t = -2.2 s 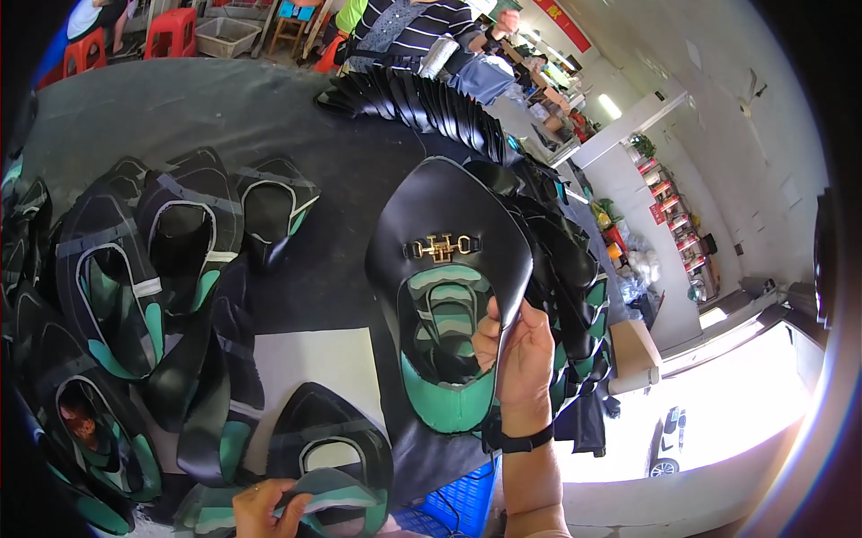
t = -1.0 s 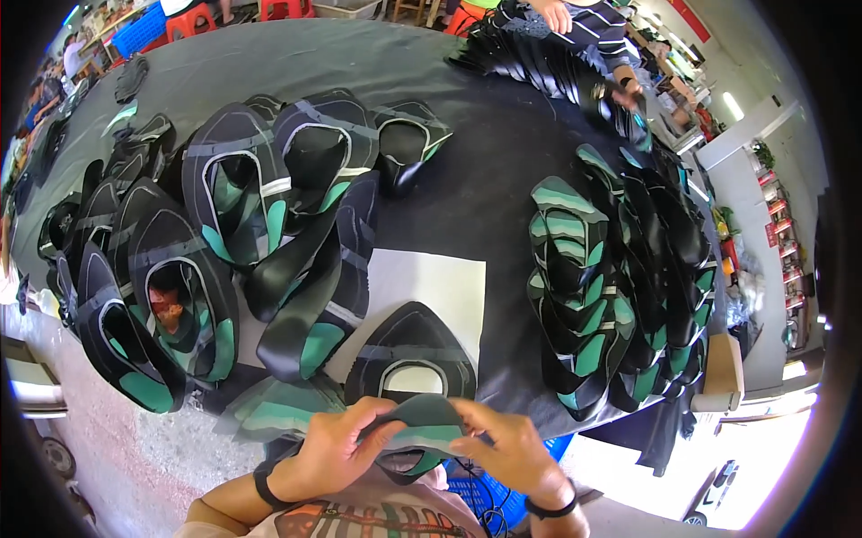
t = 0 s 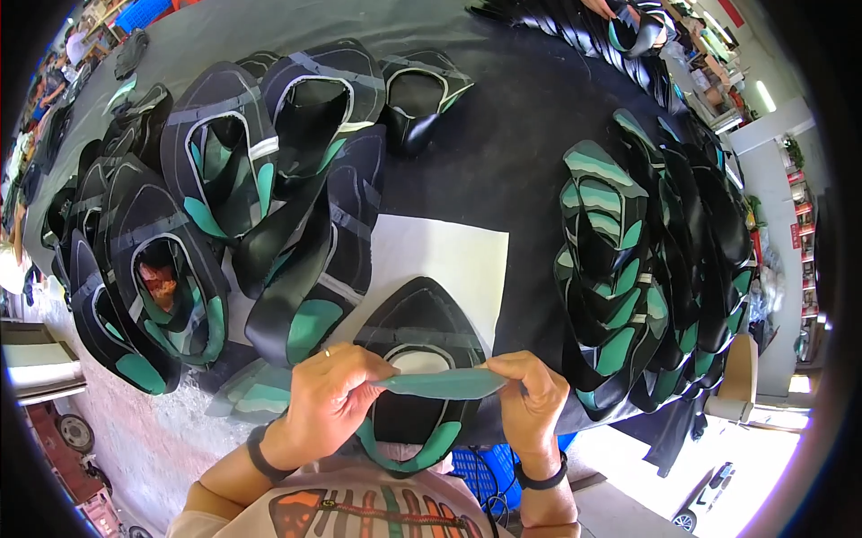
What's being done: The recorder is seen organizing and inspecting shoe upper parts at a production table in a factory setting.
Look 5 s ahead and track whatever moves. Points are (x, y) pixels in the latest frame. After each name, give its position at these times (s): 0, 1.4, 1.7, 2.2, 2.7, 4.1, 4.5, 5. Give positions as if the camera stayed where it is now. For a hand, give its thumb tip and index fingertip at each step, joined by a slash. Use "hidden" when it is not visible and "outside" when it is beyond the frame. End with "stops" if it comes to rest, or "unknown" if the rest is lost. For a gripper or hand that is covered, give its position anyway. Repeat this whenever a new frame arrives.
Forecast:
translucent teal toe reinforcement piece: (439, 383) (419, 325) (422, 324) (423, 318) (422, 319) (423, 298) (418, 293) (422, 300)
left hand: (386, 377)/(387, 373) (379, 341)/(360, 348) (381, 338)/(363, 346) (383, 331)/(361, 338) (382, 331)/(359, 338) (432, 336)/(441, 331) stops
right hand: (485, 370)/(492, 365) (468, 347)/(480, 356) (468, 345)/(480, 354) (468, 338)/(483, 352) (460, 341)/(484, 352) (459, 325)/(469, 331) (461, 324)/(470, 330) (487, 341)/(482, 351)

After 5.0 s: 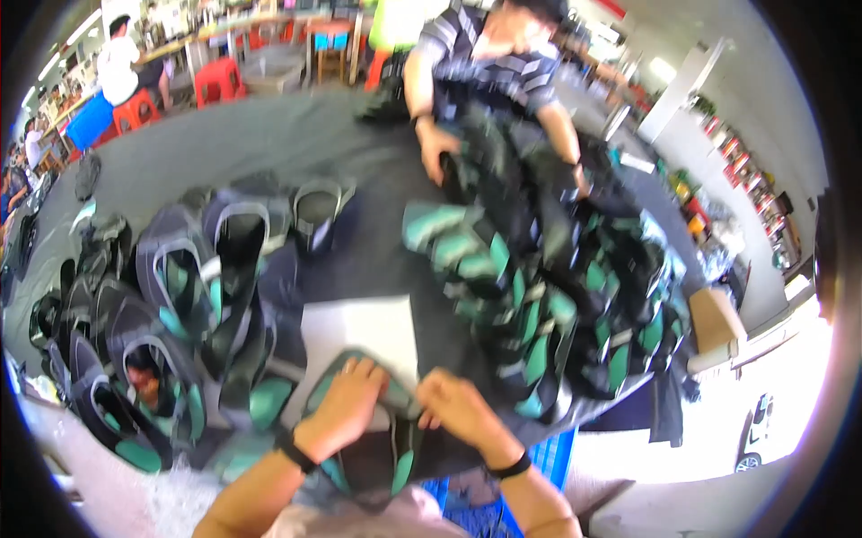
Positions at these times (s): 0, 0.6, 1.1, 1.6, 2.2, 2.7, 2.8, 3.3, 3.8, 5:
black shoe upper with green heel lining: (366, 420) (364, 426) (361, 427) (331, 426) (319, 426) (322, 430) (323, 433) (358, 429) (430, 235) (500, 218)
translucent teal toe reinforcement piece: (357, 370) (358, 373) (348, 374) (327, 384) (317, 379) (322, 381) (323, 381) (352, 390) (417, 181) (496, 187)
left hand: (373, 395)/(381, 389) (374, 397)/(389, 390) (390, 419)/(404, 405) (396, 470)/(388, 451) (307, 448)/(304, 433) (297, 444)/(301, 421) (298, 444)/(307, 417) (306, 440)/(317, 421) (298, 454)/(305, 444) (283, 460)/(289, 450)
right hand: (421, 390)/(422, 401) (425, 427)/(423, 418) (452, 431)/(434, 423) (351, 415)/(334, 404) (348, 425)/(326, 415) (348, 431)/(316, 417) (354, 420)/(323, 409) (361, 517)/(358, 500) (452, 345)/(454, 324) (477, 281)/(468, 237)

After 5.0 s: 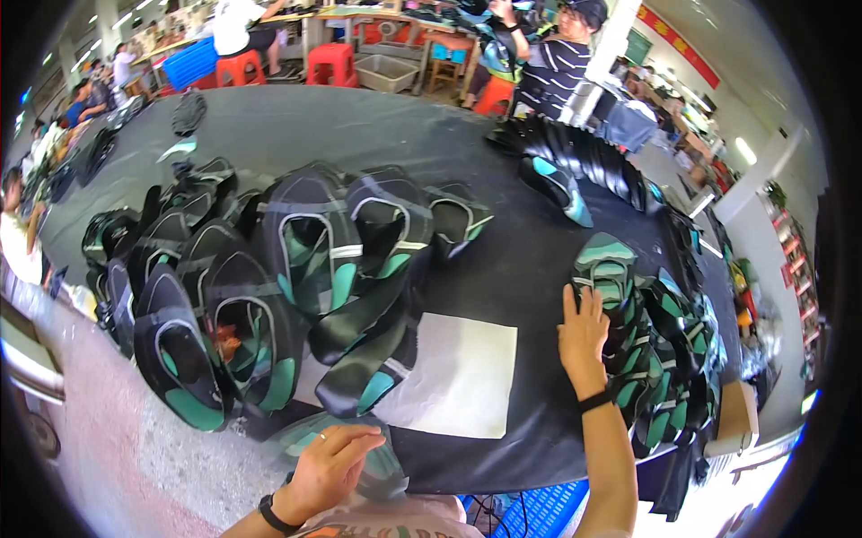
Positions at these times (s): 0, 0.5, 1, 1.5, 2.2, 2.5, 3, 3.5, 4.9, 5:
black shoe upper with green heel lining: (458, 218) (455, 224) (510, 340) (455, 428) (453, 426) stops
left hand: (364, 450)/(380, 442) (377, 426)/(392, 409) (328, 444)/(326, 424) (336, 451)/(323, 414) (341, 457)/(326, 425) (338, 450)/(321, 419) (336, 452)/(317, 434) (324, 445)/(315, 431) (349, 456)/(364, 431) (349, 456)/(360, 432)
right hand: (565, 328)/(570, 288) (444, 275)/(453, 246) (507, 420)/(521, 396) (443, 513)/(443, 493) (447, 512)/(446, 490) (447, 512)/(448, 490) (449, 513)/(448, 492) (421, 481)/(418, 461) (381, 444)/(388, 442) (382, 436)/(384, 440)

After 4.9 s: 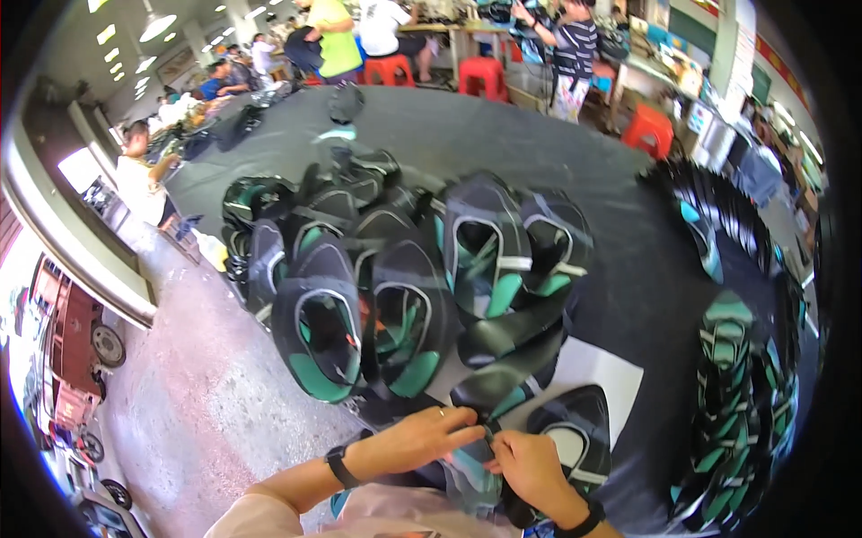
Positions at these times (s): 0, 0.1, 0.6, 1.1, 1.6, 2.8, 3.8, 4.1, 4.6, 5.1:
translucent teal toe reinforcement piece: (471, 457) (470, 459) (452, 435) (553, 475) (545, 502) (622, 411) (573, 417) (573, 415) stops
left hand: (454, 455)/(480, 433) (453, 455)/(476, 435) (414, 448)/(413, 436) (534, 449)/(569, 432) (523, 506)/(580, 476) (591, 402)/(587, 370) (542, 414)/(530, 415) (541, 412)/(528, 412) stops
right hand: (490, 450)/(496, 450) (493, 443)/(492, 448) (492, 448)/(493, 435) (600, 484)/(597, 457) (564, 492)/(561, 475) (648, 448)/(642, 454) (595, 452)/(597, 459) (594, 445)/(591, 457) stops

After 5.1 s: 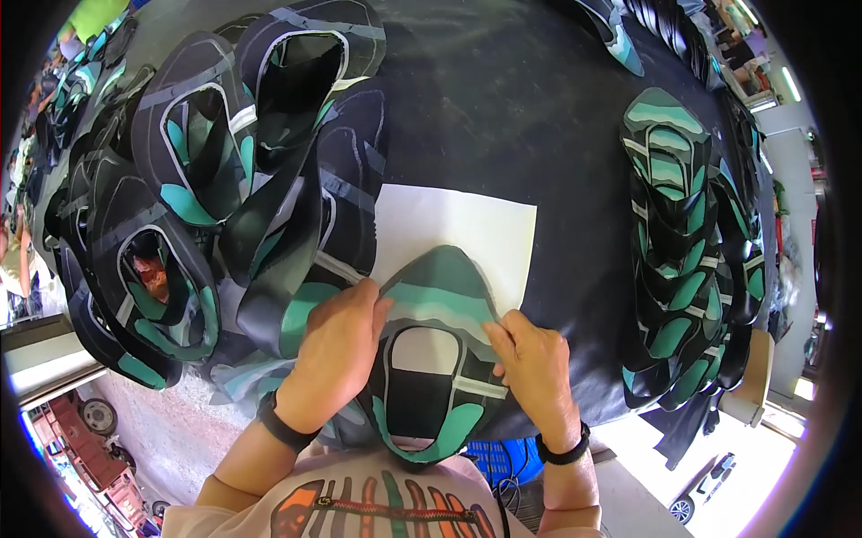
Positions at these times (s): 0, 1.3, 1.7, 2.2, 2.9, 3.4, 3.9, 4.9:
translucent teal toe reinforcement piece: (439, 292) (442, 278) (442, 279) (445, 278) (448, 281) stops
left hand: (389, 306)/(368, 311) (427, 343)/(475, 324) (430, 343)/(477, 322) (436, 342)/(476, 321) (452, 349)/(476, 319) unknown
right hand: (490, 328)/(500, 343) (524, 344)/(521, 338) (530, 345)/(534, 344) (521, 345)/(525, 346) (523, 413)/(518, 419) (521, 363)/(519, 351) (520, 385)/(505, 372) (429, 356)/(398, 320)

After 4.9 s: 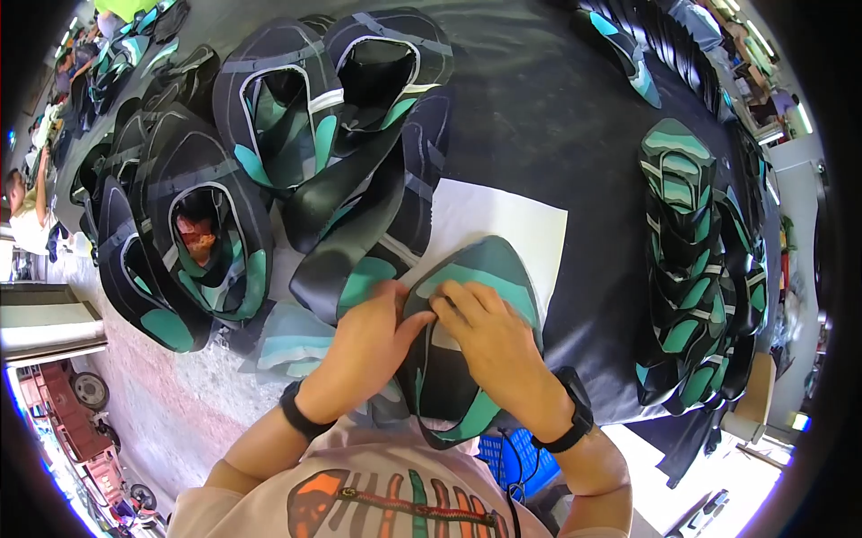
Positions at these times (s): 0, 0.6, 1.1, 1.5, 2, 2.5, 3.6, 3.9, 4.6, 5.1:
black shoe upper with green heel lining: (469, 343) (471, 325) (677, 131) (676, 157) stops
translucent teal toe reinforcement piece: (485, 278) (481, 268) (664, 90) (666, 125) stops
black shoe upper with green heel lining: (370, 235) (370, 235) (370, 235) (370, 235) (440, 230) (436, 320) (506, 355) (497, 383) (489, 369) (487, 366)
black shoe upper with green heel lining: (339, 192) (339, 192) (339, 192) (339, 192) (362, 202) (423, 205) stops
translucent teal toe reinforcement piece: hidden hidden hidden hidden (334, 336) (295, 329) (427, 245) (508, 325) (516, 320) (516, 317)
left hand: (418, 321)/(403, 295) (406, 293)/(403, 283) (344, 374)/(349, 353) (313, 361)/(296, 322) (315, 349)/(279, 310) (266, 339)/(256, 314) (387, 250)/(376, 233) (482, 327)/(465, 307) (479, 327)/(460, 319) (479, 312)/(458, 305)
right hand: (468, 338)/(443, 301) (436, 435)/(446, 422) (669, 200)/(676, 178) (573, 238)/(573, 212) (423, 299)/(443, 300) (430, 426)/(435, 415) (442, 455)/(459, 437) (550, 392)/(568, 385) (545, 357)/(549, 359) (548, 357)/(551, 363)

